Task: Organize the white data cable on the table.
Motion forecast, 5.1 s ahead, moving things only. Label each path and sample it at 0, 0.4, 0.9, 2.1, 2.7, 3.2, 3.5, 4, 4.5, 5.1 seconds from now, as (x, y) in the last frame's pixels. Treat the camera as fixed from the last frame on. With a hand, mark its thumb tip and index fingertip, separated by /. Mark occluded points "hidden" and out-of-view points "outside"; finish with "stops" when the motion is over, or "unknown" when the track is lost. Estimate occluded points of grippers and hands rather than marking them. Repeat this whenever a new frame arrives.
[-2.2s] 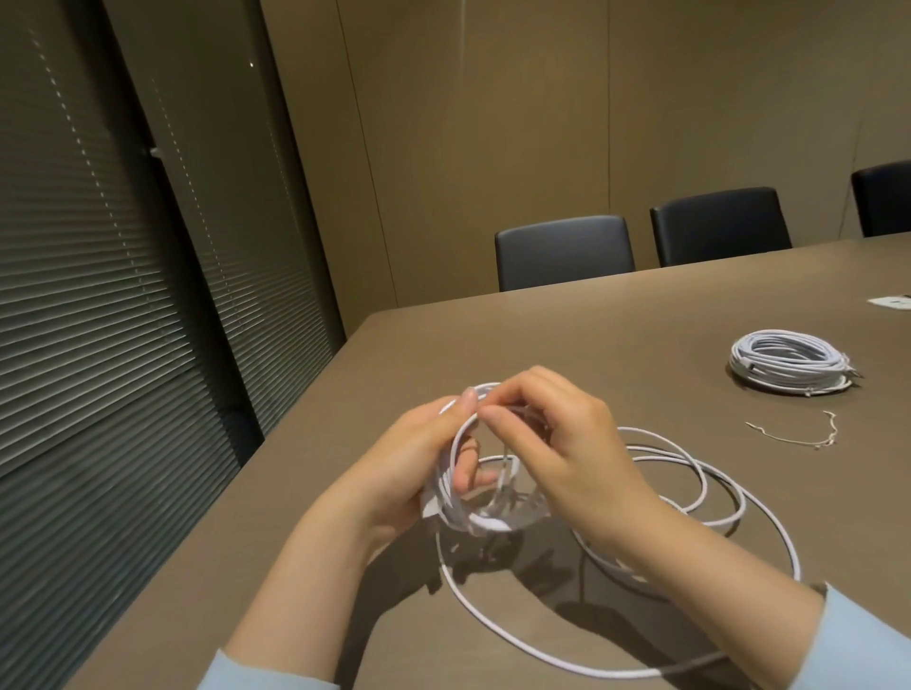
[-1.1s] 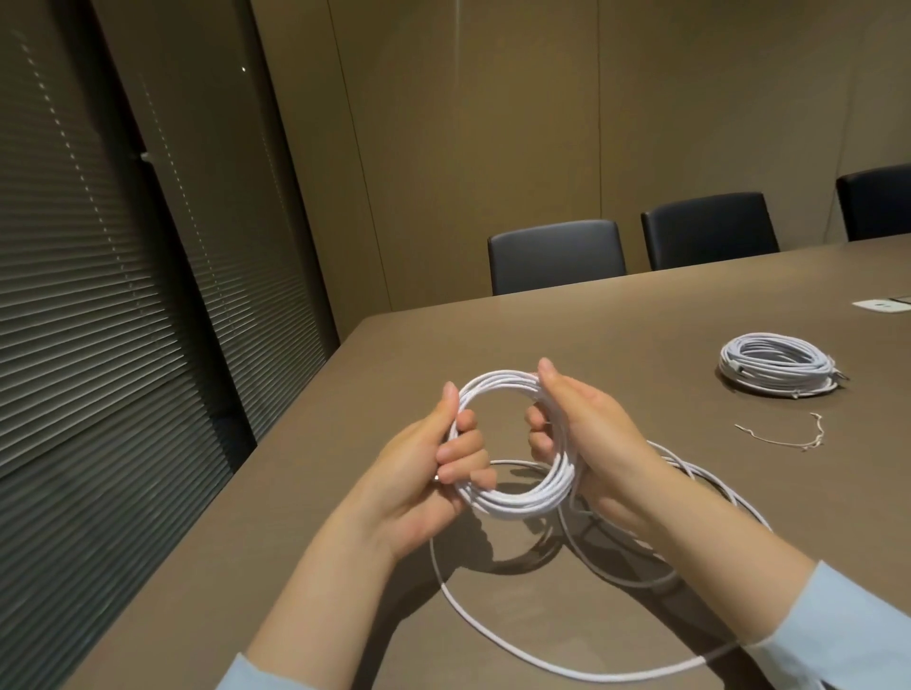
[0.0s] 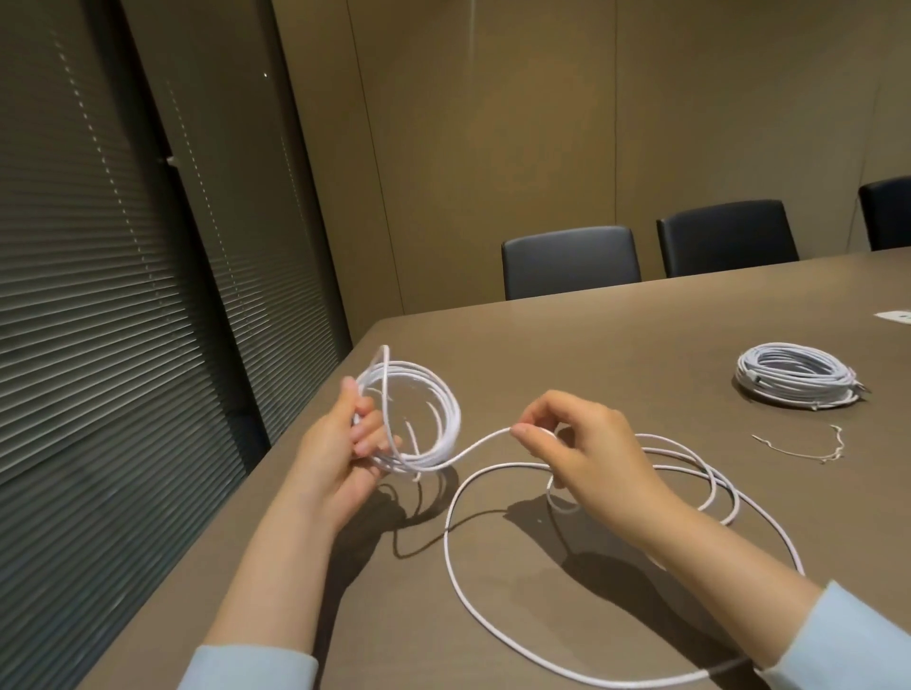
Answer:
white USB data cable: (407, 415) (520, 481) (511, 471) (520, 457) (502, 434) (500, 439) (515, 443) (520, 444) (465, 417) (360, 380)
left hand: (351, 378)/(362, 408) (496, 407)/(495, 453) (480, 399)/(483, 438) (472, 392)/(499, 430) (448, 372)/(434, 411) (442, 392)/(467, 411) (467, 394)/(478, 418) (466, 391)/(476, 430) (401, 374)/(408, 410) (302, 355)/(300, 387)
right hand: (514, 426)/(525, 438) (517, 405)/(524, 411) (537, 370)/(527, 383) (543, 387)/(550, 408) (516, 402)/(485, 434) (529, 414)/(509, 416) (561, 374)/(506, 403) (555, 384)/(521, 400) (561, 445)/(535, 431) (590, 431)/(606, 440)

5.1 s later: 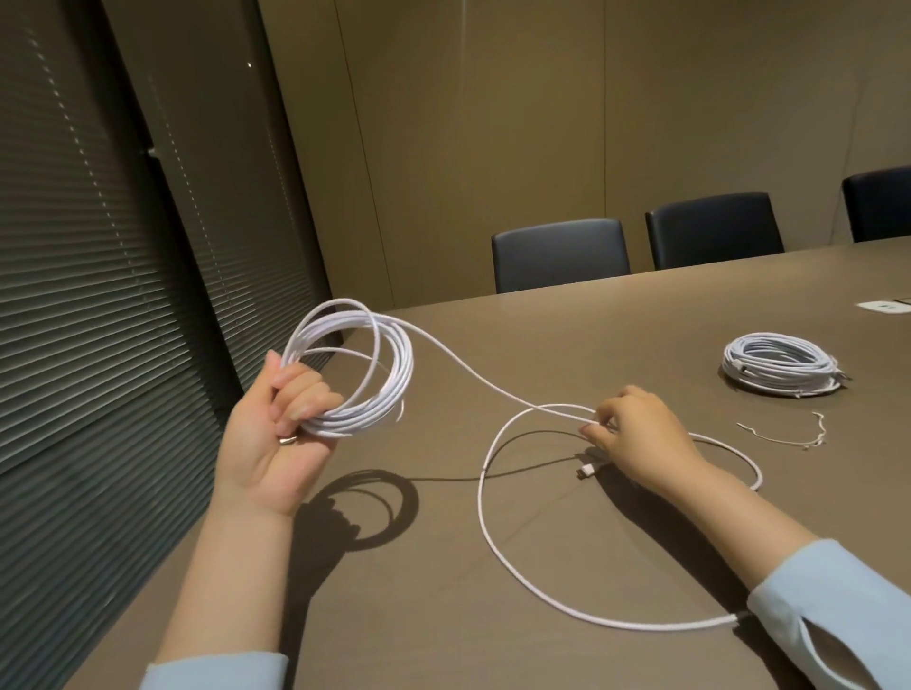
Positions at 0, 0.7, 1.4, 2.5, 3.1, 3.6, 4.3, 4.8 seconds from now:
white USB data cable: (349, 373) (493, 454) (425, 421) (416, 434) (399, 416) (431, 421) (507, 470) (402, 404)
left hand: (288, 348)/(287, 380) (452, 382)/(439, 428) (372, 372)/(380, 406) (379, 377)/(370, 409) (347, 364)/(343, 404) (383, 362)/(385, 407) (471, 379)/(479, 432) (335, 351)/(341, 386)
right hand: (579, 421)/(595, 430) (521, 413)/(529, 425) (552, 367)/(531, 378) (552, 407)/(572, 431) (529, 416)/(569, 470) (539, 356)/(533, 392) (503, 387)/(543, 396) (541, 430)/(547, 437)

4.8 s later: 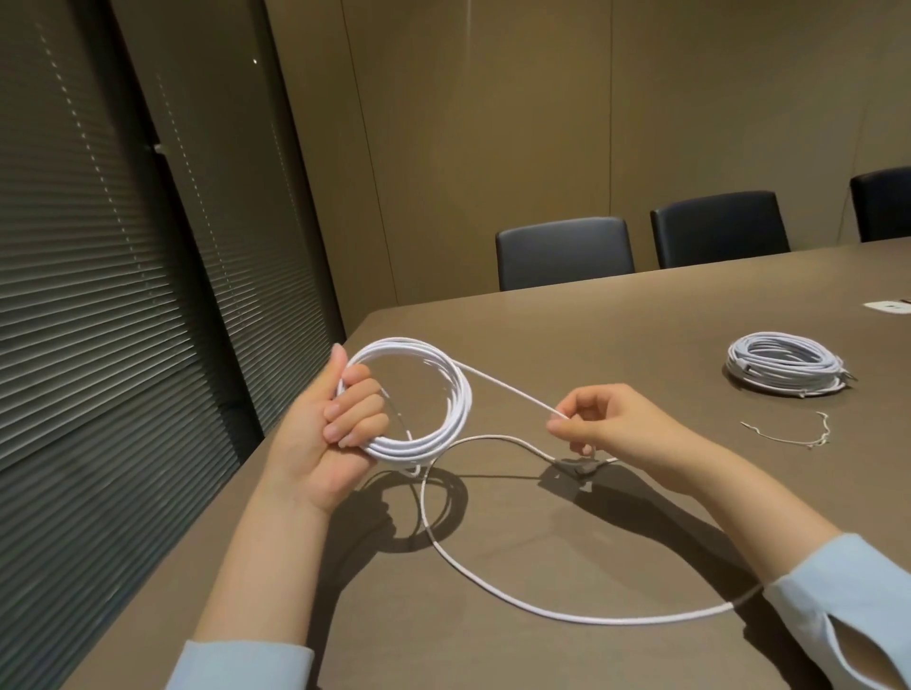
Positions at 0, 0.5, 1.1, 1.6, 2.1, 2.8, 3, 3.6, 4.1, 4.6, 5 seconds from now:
white USB data cable: (406, 400) (362, 381) (440, 414) (493, 421) (501, 462) (461, 488) (468, 485) (447, 457) (383, 411) (443, 408) (385, 409)
left hand: (339, 347)/(346, 381) (289, 347)/(301, 377) (417, 357)/(425, 409) (474, 376)/(482, 428) (493, 387)/(526, 441) (450, 406)/(442, 440) (452, 405)/(448, 436) (426, 387)/(412, 416) (332, 357)/(337, 386) (387, 348)/(408, 388) (323, 360)/(346, 390)
right hand: (544, 427)/(550, 434) (567, 379)/(575, 384) (484, 468)/(483, 464) (454, 462)/(493, 473) (507, 386)/(497, 432) (563, 372)/(572, 391) (538, 381)/(547, 398) (553, 374)/(533, 371) (526, 423)/(538, 421) (464, 459)/(501, 503) (500, 502)/(455, 485)

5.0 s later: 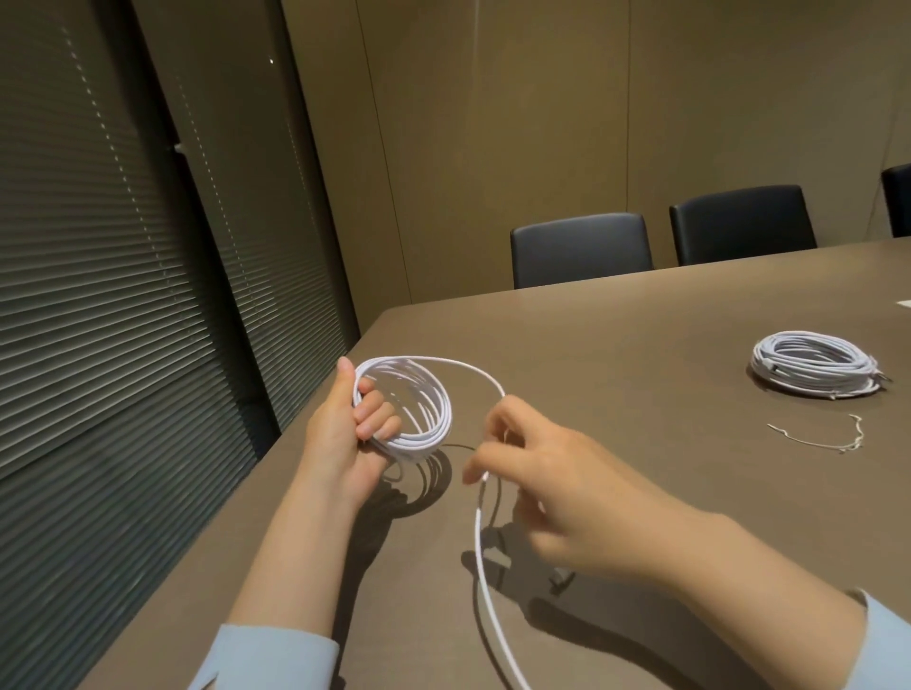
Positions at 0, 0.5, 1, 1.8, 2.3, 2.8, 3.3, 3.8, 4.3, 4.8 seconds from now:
white USB data cable: (403, 407) (409, 420) (489, 454) (443, 446) (410, 418) (438, 437) (453, 426) (461, 438) (477, 476) (474, 468)
left hand: (341, 357)/(364, 388) (364, 366)/(379, 400) (470, 375)/(489, 414) (401, 361)/(400, 402) (351, 361)/(367, 390) (403, 358)/(410, 404) (407, 355)/(421, 394) (435, 358)/(485, 384) (466, 381)/(489, 426) (443, 373)/(441, 421)
right hand: (519, 502)/(474, 484) (483, 603)/(503, 591) (453, 324)/(455, 352) (591, 307)/(578, 319) (556, 418)/(547, 411) (454, 435)/(490, 452) (473, 374)/(456, 390) (443, 381)/(430, 385) (429, 402)/(455, 424) (529, 356)/(537, 396)

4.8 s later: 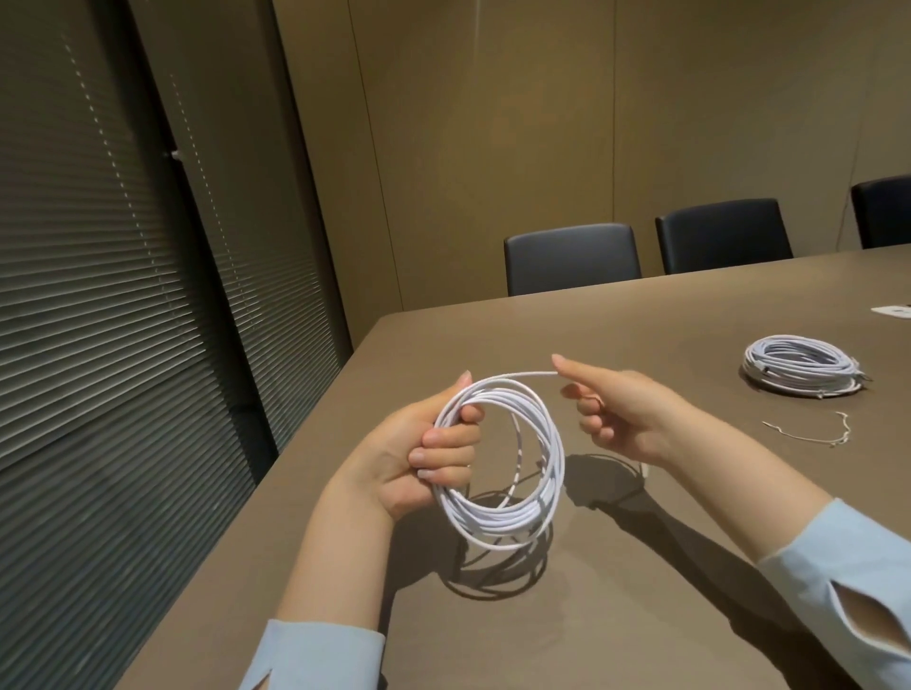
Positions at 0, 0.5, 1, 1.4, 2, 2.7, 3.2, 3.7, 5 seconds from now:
white USB data cable: (500, 464) (481, 447) (491, 425) (515, 438) (525, 429) (576, 492) (526, 430) (570, 417) (659, 474)
left hand: (470, 374)/(473, 418) (455, 359)/(454, 405) (436, 361)/(459, 396) (468, 357)/(486, 399) (464, 358)/(489, 399) (533, 386)/(581, 466) (478, 366)/(489, 401) (531, 382)/(545, 409) (644, 416)/(628, 442)
right hand: (548, 358)/(553, 396) (541, 443)/(540, 446) (526, 428)/(539, 426) (505, 418)/(538, 385) (537, 400)/(533, 410) (539, 394)/(561, 446) (541, 387)/(526, 417) (589, 361)/(599, 393) (752, 396)/(759, 396)

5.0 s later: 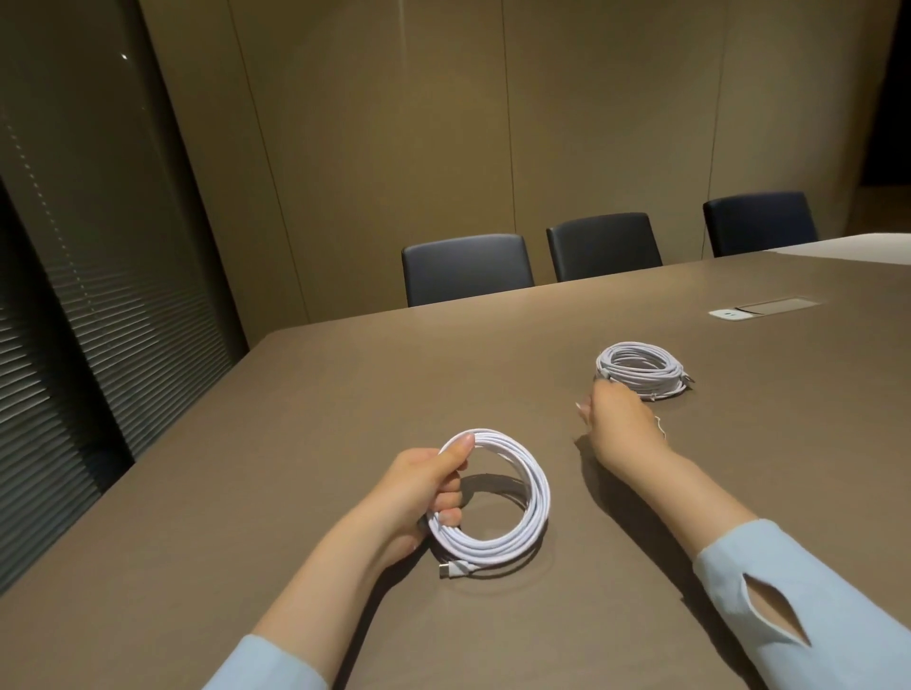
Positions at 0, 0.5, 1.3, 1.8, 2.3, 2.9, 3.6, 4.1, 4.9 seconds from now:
white USB data cable: (488, 498) (479, 500) (492, 509) (499, 515) (500, 518) (509, 533) (465, 580) (512, 555) (465, 516)
white twist tie: hidden (455, 477) (459, 440) (463, 425) (480, 433) (501, 439) (478, 488) (522, 466) hidden
left hand: (475, 438)/(458, 467) (427, 445)/(451, 467) (453, 435)/(460, 442) (469, 418)/(477, 440) (481, 440)/(493, 443) (499, 457)/(516, 460) (488, 495)/(487, 499) (522, 471)/(516, 461) (443, 432)/(444, 435)
right hand: (586, 407)/(594, 405) (477, 444)/(476, 450) (465, 442)/(476, 437) (469, 428)/(472, 430) (477, 419)/(476, 419) (507, 443)/(489, 438) (481, 471)/(478, 474) (496, 448)/(498, 425) (477, 470)/(433, 431)

